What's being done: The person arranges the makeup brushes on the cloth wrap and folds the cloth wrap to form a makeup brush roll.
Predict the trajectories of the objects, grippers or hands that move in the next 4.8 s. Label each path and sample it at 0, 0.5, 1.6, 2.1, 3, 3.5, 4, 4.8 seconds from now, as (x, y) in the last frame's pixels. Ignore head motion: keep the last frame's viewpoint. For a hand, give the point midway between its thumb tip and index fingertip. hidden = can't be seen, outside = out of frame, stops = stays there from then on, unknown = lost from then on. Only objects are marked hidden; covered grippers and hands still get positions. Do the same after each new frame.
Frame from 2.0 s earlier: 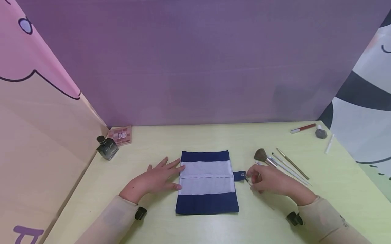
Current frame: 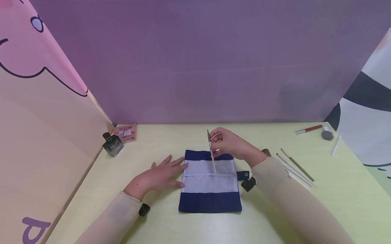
thin beige brush with dark pointed tip: (211, 152) (193, 153) (190, 165) (191, 174) (192, 182) stops
slim pale lavender brush: (295, 184) (295, 184) (295, 184) (295, 184) (295, 184) (295, 184) (295, 184) (287, 178)
right hand: (204, 143) (188, 143) (183, 152) (183, 158) (189, 158) (229, 149) (256, 160) (262, 166)

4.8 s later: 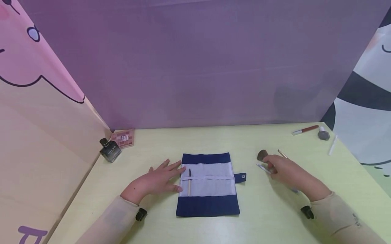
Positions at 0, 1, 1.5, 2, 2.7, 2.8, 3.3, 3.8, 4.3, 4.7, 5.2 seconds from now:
slim pale lavender brush: (277, 178) (272, 176) (264, 171) (236, 155) (207, 153) (204, 155) (203, 158) (200, 168) (199, 173) (200, 176) (200, 182)
right hand: (259, 168) (253, 167) (248, 160) (227, 143) (202, 143) (200, 143) (198, 148) (192, 153) (191, 158) (193, 161) (195, 167)

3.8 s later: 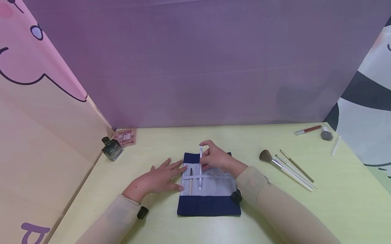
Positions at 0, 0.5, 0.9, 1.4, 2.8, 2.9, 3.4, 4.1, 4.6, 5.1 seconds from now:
slim pale lavender brush: (201, 167) (200, 172) (201, 176) (202, 182) stops
large fluffy powder brush with white handle: (285, 170) (285, 170) (285, 170) (285, 170) (285, 170) (285, 170) (283, 171) (282, 170) (274, 164) (252, 152)
right hand: (194, 153) (193, 157) (194, 160) (197, 166) (265, 156) (266, 158) (267, 165) (265, 165) (259, 157) (241, 144)

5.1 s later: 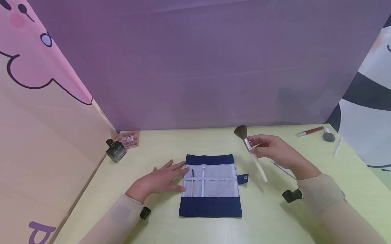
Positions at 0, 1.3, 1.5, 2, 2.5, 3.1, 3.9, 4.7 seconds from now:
large fluffy powder brush with white handle: (252, 153) (215, 157) (214, 160) (213, 169) (210, 179) stops
right hand: (241, 145) (210, 146) (209, 147) (205, 154) (204, 164) (206, 159) (257, 145) (274, 162)

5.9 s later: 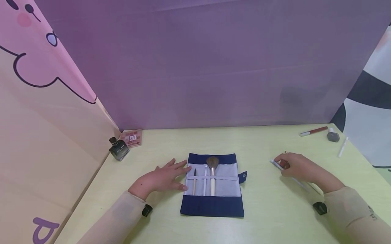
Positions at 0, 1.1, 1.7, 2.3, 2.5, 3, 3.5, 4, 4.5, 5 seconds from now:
slim light blue brush with white bristles: (291, 176) (267, 161) (243, 149) (228, 153) (225, 156) (223, 164) (222, 170) (222, 174) (221, 181) (221, 182)
right hand: (270, 167) (252, 149) (234, 137) (223, 142) (220, 145) (216, 149) (214, 155) (214, 158) (213, 165) (223, 152)

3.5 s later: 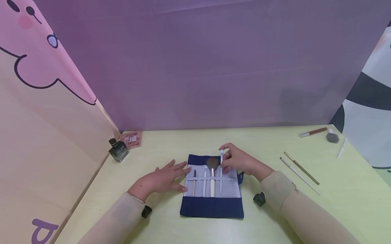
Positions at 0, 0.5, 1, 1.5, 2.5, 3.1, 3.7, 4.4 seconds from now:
slim light blue brush with white bristles: (221, 171) (221, 175) (221, 182) stops
right hand: (214, 156) (214, 159) (212, 166) (223, 153) (271, 150) (281, 160) (281, 164) (274, 163)

